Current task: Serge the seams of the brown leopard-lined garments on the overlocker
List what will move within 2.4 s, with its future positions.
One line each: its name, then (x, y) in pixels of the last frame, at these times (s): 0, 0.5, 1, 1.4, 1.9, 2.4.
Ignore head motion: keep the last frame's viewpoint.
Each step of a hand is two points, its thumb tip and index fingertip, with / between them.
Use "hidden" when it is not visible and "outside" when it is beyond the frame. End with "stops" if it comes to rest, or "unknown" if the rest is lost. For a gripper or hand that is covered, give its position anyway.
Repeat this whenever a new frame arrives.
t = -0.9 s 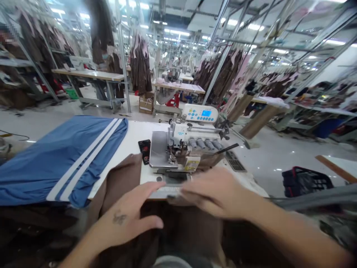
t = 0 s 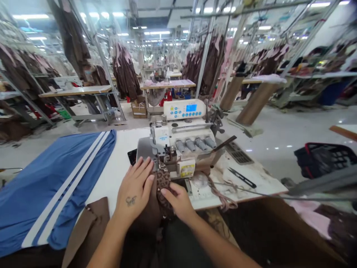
brown leopard-lined garment: (151, 205) (141, 210) (150, 207) (151, 199) (146, 191) (147, 191)
left hand: (150, 178)/(152, 163) (128, 175)/(128, 179) (154, 173)/(156, 174) (157, 165)/(152, 167) (133, 145)/(135, 146) (136, 143)/(142, 144)
right hand: (161, 190)/(158, 193) (168, 195)/(166, 192) (159, 203)/(168, 214) (159, 205)/(174, 219) (162, 201)/(175, 216) (161, 200)/(163, 212)

